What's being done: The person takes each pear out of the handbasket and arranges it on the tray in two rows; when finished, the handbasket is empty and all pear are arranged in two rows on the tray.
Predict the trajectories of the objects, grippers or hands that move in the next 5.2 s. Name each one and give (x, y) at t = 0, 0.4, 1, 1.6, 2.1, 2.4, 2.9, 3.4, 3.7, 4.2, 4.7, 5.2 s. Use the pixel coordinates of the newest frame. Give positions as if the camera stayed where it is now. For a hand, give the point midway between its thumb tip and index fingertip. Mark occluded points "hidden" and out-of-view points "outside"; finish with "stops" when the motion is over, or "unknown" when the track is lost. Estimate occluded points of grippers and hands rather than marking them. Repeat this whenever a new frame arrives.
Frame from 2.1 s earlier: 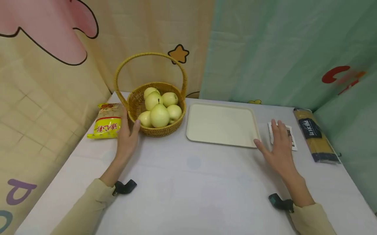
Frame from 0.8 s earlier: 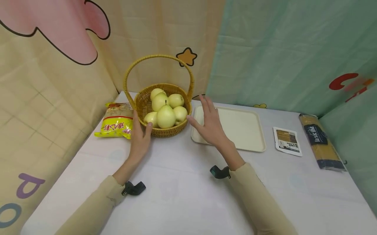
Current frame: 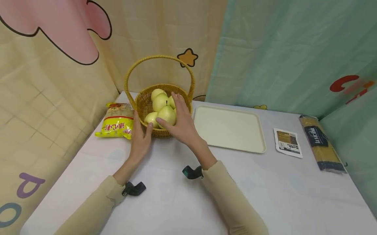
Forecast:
pale yellow pear: (167, 116) (167, 117) (165, 116) (176, 106) (203, 101) (205, 108) (204, 111) stops
right hand: (163, 105) (163, 107) (161, 114) (173, 103) (200, 98) (202, 104) (202, 108) (205, 105) (207, 97) (191, 95) (171, 103) (163, 101)

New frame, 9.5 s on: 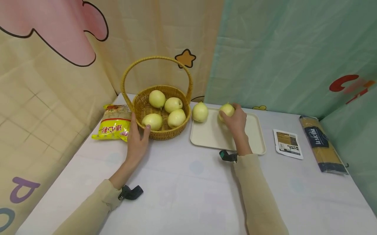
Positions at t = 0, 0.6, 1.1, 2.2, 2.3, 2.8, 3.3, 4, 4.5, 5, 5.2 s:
pale yellow pear: (227, 113) (224, 112) (221, 112) (217, 112) (217, 113) (225, 114) stops
right hand: (226, 108) (226, 108) (228, 97) (216, 109) (215, 109) (225, 110) (228, 102) (197, 104) (175, 107) (151, 103) (149, 108)

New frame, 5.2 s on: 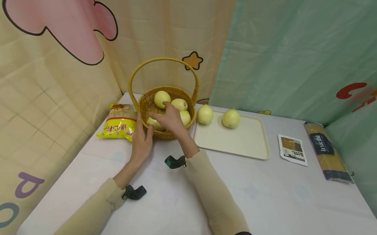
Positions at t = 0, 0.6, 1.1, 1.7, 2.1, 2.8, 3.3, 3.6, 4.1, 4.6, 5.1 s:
pale yellow pear: (156, 123) (155, 120) (155, 120) (157, 112) (173, 115) (228, 120) (252, 119) (255, 123) (258, 124) (260, 125) (262, 127)
right hand: (155, 108) (150, 113) (151, 118) (154, 107) (169, 110) (225, 115) (251, 113) (255, 117) (256, 117) (259, 115) (261, 105)

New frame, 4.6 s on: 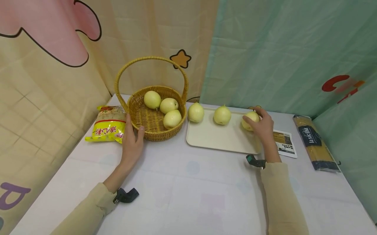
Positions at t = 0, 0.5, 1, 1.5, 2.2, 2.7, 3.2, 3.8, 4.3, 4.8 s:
pale yellow pear: (172, 119) (172, 119) (172, 119) (172, 119) (172, 119) (172, 119) (167, 118) (157, 121) (150, 119) (146, 119)
right hand: (249, 111) (251, 102) (225, 104) (203, 105) (165, 105) (166, 107) (165, 112) (157, 117) (148, 116) (142, 117)

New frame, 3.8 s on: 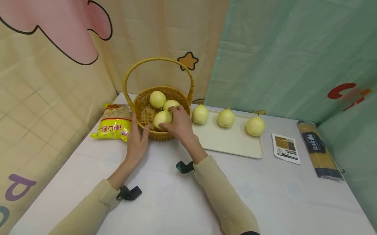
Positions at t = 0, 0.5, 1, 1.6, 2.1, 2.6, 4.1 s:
pale yellow pear: (163, 120) (156, 119) (152, 119) (155, 118) (158, 115) (164, 119) (199, 135)
right hand: (162, 117) (153, 115) (148, 116) (151, 115) (154, 111) (162, 113) (199, 132)

